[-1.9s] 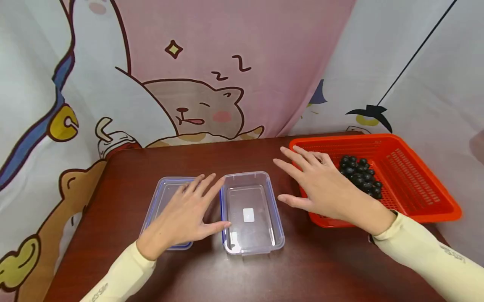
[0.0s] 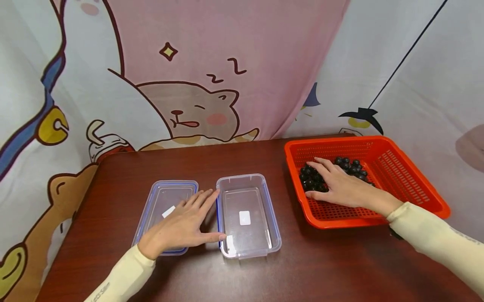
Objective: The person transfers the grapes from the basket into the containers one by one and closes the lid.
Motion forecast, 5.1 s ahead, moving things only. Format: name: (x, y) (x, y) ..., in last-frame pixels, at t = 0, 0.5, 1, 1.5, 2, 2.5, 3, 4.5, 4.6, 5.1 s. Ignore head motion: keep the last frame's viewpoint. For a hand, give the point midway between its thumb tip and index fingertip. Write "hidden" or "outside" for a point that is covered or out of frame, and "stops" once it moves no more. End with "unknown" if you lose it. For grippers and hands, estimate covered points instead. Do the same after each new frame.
small bunch of dark grapes: (312, 179) (312, 179) (312, 183) (312, 183) (314, 178) (320, 168) (292, 171) (233, 201) stops
right hand: (312, 178) (311, 181) (314, 183) (313, 185) (316, 179) (323, 168) (294, 170) (237, 201) (236, 201) (242, 201)

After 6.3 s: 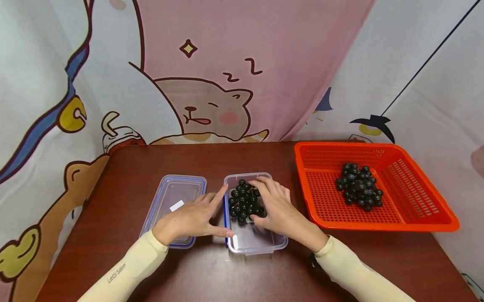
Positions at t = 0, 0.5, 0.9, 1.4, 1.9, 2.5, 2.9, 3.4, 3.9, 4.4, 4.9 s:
large bunch of dark grapes: (359, 186) (359, 186) (359, 186) (359, 186) (359, 186) (359, 186) (359, 186) (359, 186) (356, 179) (356, 180) (359, 174)
right hand: (255, 200) (267, 190) (280, 184) (310, 172) (331, 168) (346, 167) (355, 166) (359, 171) (358, 176) (360, 182) (360, 173)

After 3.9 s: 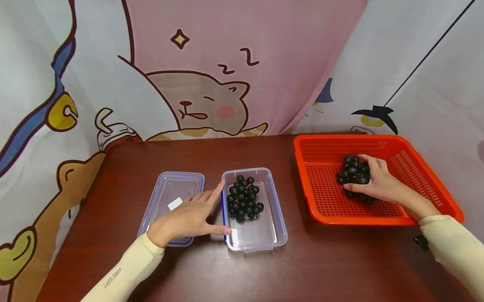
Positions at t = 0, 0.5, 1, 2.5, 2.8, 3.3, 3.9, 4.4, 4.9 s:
large bunch of dark grapes: (358, 178) (358, 179) (360, 174) (341, 161) (324, 165) (289, 180) (259, 205) (253, 217) (249, 219)
right hand: (360, 171) (362, 176) (362, 167) (339, 159) (324, 163) (290, 180) (260, 205) (255, 218) (251, 219)

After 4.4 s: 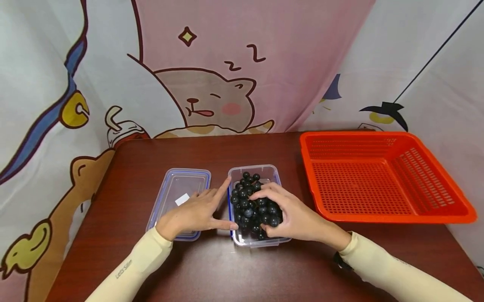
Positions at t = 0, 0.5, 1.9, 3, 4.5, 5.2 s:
large bunch of dark grapes: (259, 213) (256, 215) (253, 211) (249, 222) stops
right hand: (261, 215) (257, 216) (243, 208) (258, 193) (206, 195) (202, 196)

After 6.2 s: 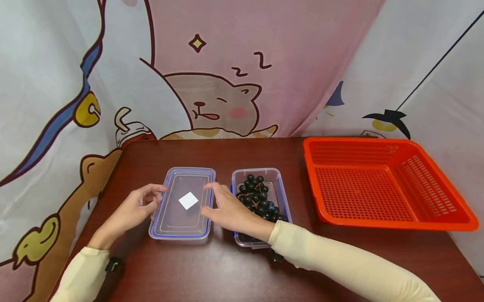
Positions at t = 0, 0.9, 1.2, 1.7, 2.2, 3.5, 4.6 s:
clear plastic lid with blue rim: (184, 202) (204, 190) (217, 190) (239, 191) (257, 179) (261, 180) (261, 204)
left hand: (168, 198) (184, 186) (197, 185) (217, 187) (230, 171) (240, 172) (245, 195)
right hand: (208, 198) (236, 179) (249, 180) (269, 182) (289, 168) (293, 171) (284, 187)

